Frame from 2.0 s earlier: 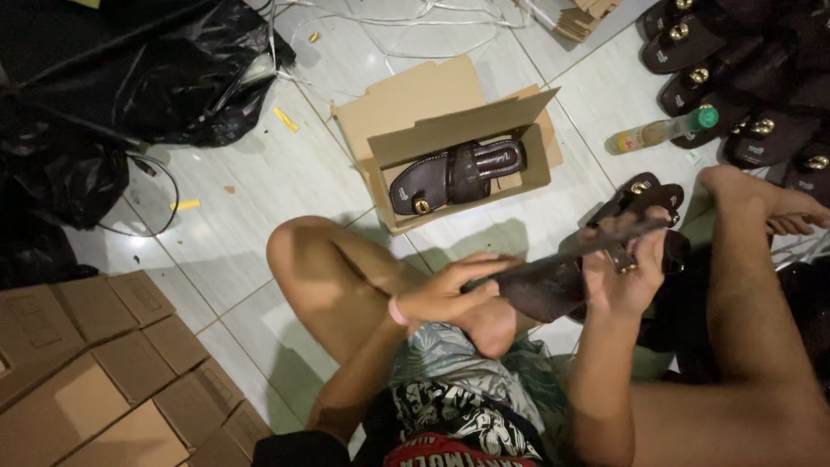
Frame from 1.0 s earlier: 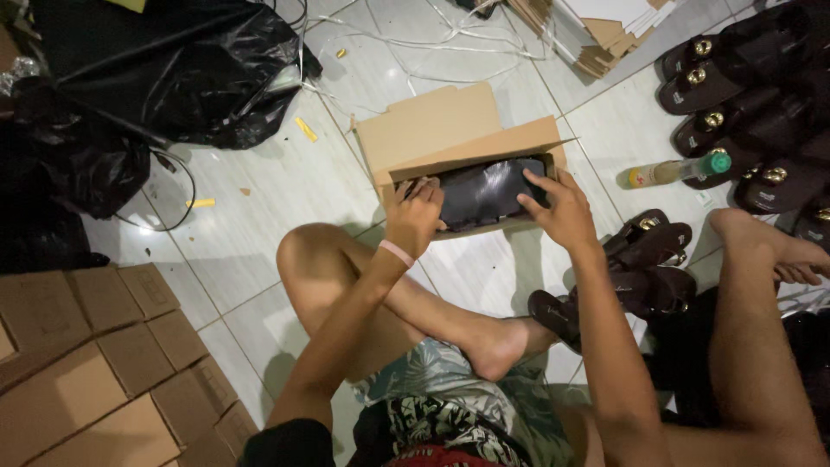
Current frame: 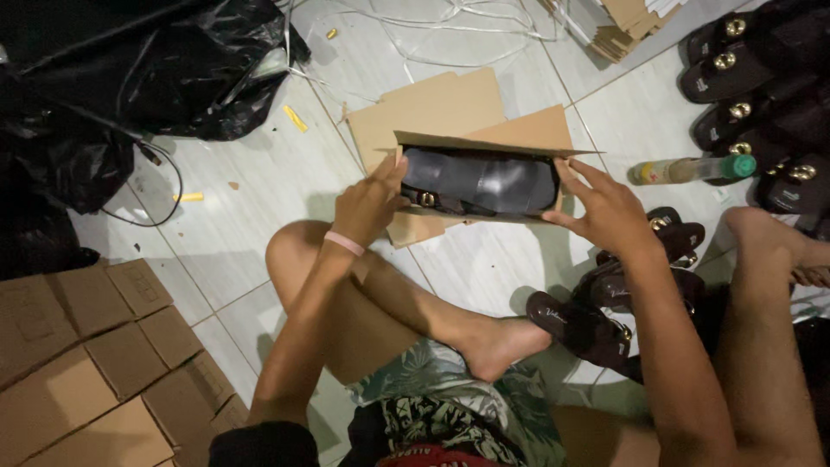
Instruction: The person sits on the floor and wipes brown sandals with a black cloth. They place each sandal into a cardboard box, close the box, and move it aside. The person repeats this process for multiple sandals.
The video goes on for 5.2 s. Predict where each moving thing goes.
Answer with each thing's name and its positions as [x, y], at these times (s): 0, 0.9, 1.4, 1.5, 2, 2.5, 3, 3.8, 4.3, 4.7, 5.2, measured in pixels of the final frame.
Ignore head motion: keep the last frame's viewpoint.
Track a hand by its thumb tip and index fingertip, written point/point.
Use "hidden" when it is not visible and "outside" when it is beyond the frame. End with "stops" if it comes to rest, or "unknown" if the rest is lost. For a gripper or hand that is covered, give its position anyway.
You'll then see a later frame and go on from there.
brown cardboard shoe box: [482, 176] [490, 170] [471, 177] [480, 173] [484, 173] [482, 173] [483, 167] [354, 193] [23, 327] [55, 386] [55, 386]
brown cardboard shoe box: [534, 130] [534, 130] [534, 130] [534, 130] [534, 130] [534, 130] [534, 130] [534, 130] [534, 130] [534, 130] [487, 164]
left hand: [402, 203]/[403, 163] [429, 196]/[410, 142] [430, 197]/[396, 145] [426, 197]/[391, 146] [455, 204]/[461, 199] [446, 217]/[456, 204] [439, 204]/[450, 193] [395, 213]/[339, 206] [32, 374]/[56, 362] [354, 227]/[349, 206] [452, 212]/[470, 201]
right hand: [548, 220]/[560, 164] [517, 183]/[558, 147] [474, 185]/[454, 144] [496, 210]/[474, 176] [523, 213]/[501, 185] [530, 212]/[507, 201] [515, 201]/[500, 196] [428, 261]/[421, 196] [429, 248]/[413, 226] [434, 280]/[417, 257] [485, 279]/[481, 255]

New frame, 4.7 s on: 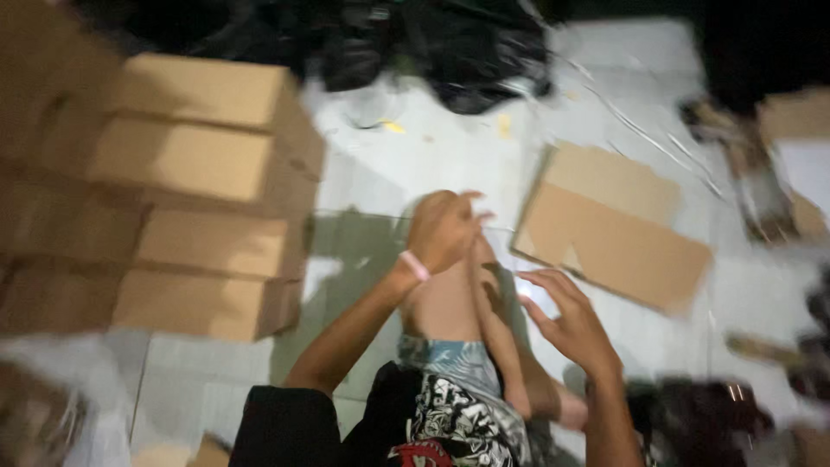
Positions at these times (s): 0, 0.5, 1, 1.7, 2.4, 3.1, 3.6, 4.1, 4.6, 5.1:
brown cardboard shoe box: [612, 249] [595, 257] [597, 261] [616, 249] [623, 247] [614, 209] [626, 230] stops
brown sandal with gold ornament: [706, 436] [706, 436] [706, 436] [706, 436] [706, 436] [706, 436] [706, 436] [706, 436] [706, 436] [648, 394]
brown sandal with gold ornament: [621, 416] [621, 416] [621, 416] [621, 416] [621, 416] [621, 416] [621, 416] [638, 433] [625, 449] [676, 407]
left hand: [471, 226]/[485, 208] [537, 276]/[558, 277] [545, 259]/[542, 200] [548, 232]/[556, 238] [569, 237]/[560, 224] [524, 152]/[535, 147] [486, 130]/[492, 124] [506, 222]/[509, 220] [513, 239]/[513, 235] [558, 300]/[595, 271]
right hand: [521, 302]/[521, 275] [539, 342]/[547, 321] [588, 286]/[607, 287] [662, 284]/[683, 280] [675, 292]/[679, 277] [593, 292]/[621, 282] [596, 399]/[613, 413] [604, 431]/[606, 463] [634, 455]/[648, 463] [571, 414]/[581, 395]

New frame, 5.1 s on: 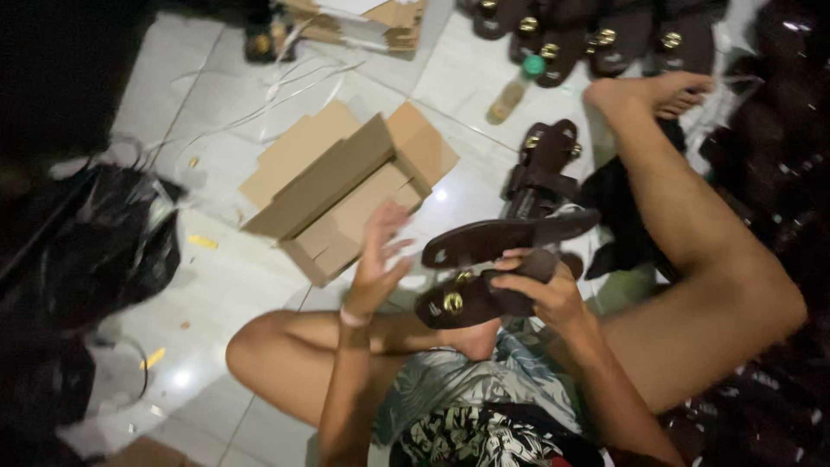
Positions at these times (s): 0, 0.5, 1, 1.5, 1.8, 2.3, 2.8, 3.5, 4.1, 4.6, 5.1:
brown sandal with gold ornament: [508, 237] [482, 221] [473, 220] [381, 190] [367, 211] [359, 212] [359, 212] [359, 212] [359, 212] [359, 212] hidden
brown sandal with gold ornament: [490, 293] [459, 281] [459, 274] [487, 254] [486, 257] [482, 269] [474, 256] [473, 210] [478, 207] [443, 190] [376, 200]
left hand: [409, 256]/[395, 209] [410, 298]/[431, 263] [410, 290]/[417, 260] [351, 263]/[357, 237] [335, 245]/[318, 221] [367, 247]/[366, 204] [435, 308]/[439, 257] [417, 300]/[428, 256] [439, 278]/[460, 256] [400, 262]/[359, 243] [352, 240]/[346, 196]
right hand: [516, 289]/[499, 278] [482, 275]/[463, 269] [472, 266]/[463, 263] [521, 241]/[523, 239] [526, 237]/[527, 241] [511, 263]/[522, 280] [497, 228]/[504, 242] [520, 207]/[525, 221] [480, 235]/[460, 218] [446, 246]/[451, 166] [417, 215]/[390, 166]

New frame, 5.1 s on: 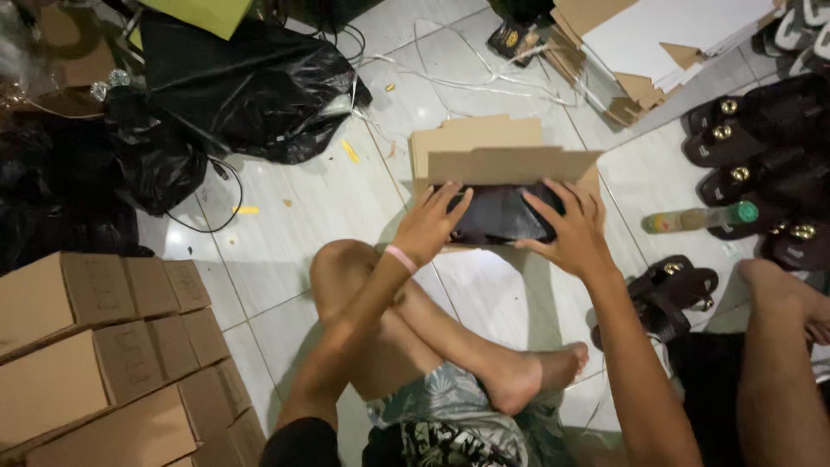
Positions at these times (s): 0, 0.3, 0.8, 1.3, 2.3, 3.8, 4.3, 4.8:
brown cardboard shoe box: [506, 197] [506, 197] [509, 205] [507, 202] [509, 198] [507, 206] [511, 200] [481, 193]
left hand: [444, 229]/[470, 192] [449, 219]/[472, 193] [449, 231]/[448, 208] [429, 229]/[427, 194] [452, 226]/[433, 182] [480, 248]/[474, 238] [477, 240]/[480, 220] [487, 236]/[453, 220]
right hand: [515, 249]/[526, 196] [544, 231]/[560, 196] [554, 223]/[559, 208] [563, 251]/[567, 203] [540, 233]/[575, 200] [532, 260]/[513, 231] [543, 241]/[519, 228] [500, 226]/[512, 164]

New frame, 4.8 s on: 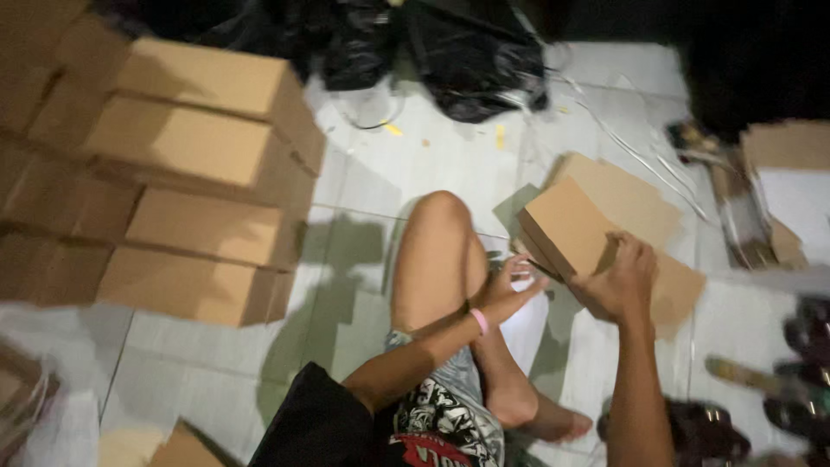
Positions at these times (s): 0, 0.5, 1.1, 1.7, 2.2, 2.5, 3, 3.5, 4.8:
brown cardboard shoe box: [577, 236] [302, 193] [190, 217] [190, 217] [190, 217] [190, 217] hidden hidden hidden
brown cardboard shoe box: [668, 292] [668, 292] [668, 292] [599, 268] [569, 312] [571, 307] [622, 273] [565, 308] [567, 316]
stack of flat cardboard box blanks: [629, 205] [629, 205] [629, 205] [609, 200] [588, 241] [627, 233] stops
left hand: [551, 277]/[530, 246] [292, 224]/[311, 230] [228, 233]/[209, 232] [529, 241]/[519, 198] [485, 290]/[509, 263] [508, 318]/[518, 318] [513, 291]/[522, 259] [509, 265]/[522, 230] [542, 284]/[544, 268]
right hand: [569, 276]/[614, 233] [513, 234]/[530, 202] [488, 260]/[487, 235] [655, 332]/[687, 340] [627, 374]/[640, 381] [582, 368]/[619, 360] [594, 348]/[639, 338] [549, 318]/[571, 331] [589, 345]/[628, 340]

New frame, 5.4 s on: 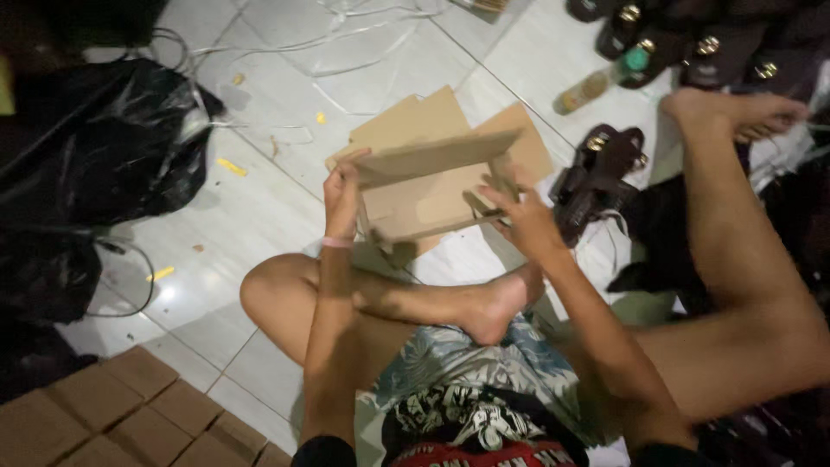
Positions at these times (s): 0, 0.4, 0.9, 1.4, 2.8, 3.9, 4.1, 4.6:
brown sandal with gold ornament: [599, 179] [600, 186] [600, 179] [534, 186] [521, 224] [468, 189] [452, 205] [452, 199]
brown sandal with gold ornament: [581, 158] [581, 158] [581, 158] [592, 164] [494, 273] [538, 253] [550, 254] [563, 265]
left hand: [349, 163]/[365, 153] [303, 178]/[316, 172] [330, 177]/[326, 163] [332, 176]/[328, 163] [464, 284]/[471, 231] [430, 239]/[440, 212] [411, 224]/[406, 199] [409, 212]/[421, 186]
right hand: [496, 224]/[488, 194] [590, 188]/[619, 192] [619, 187]/[627, 184] [577, 206]/[554, 201] [519, 257]/[504, 250] [566, 241]/[607, 210] [598, 248]/[639, 219] [651, 282]/[678, 249]

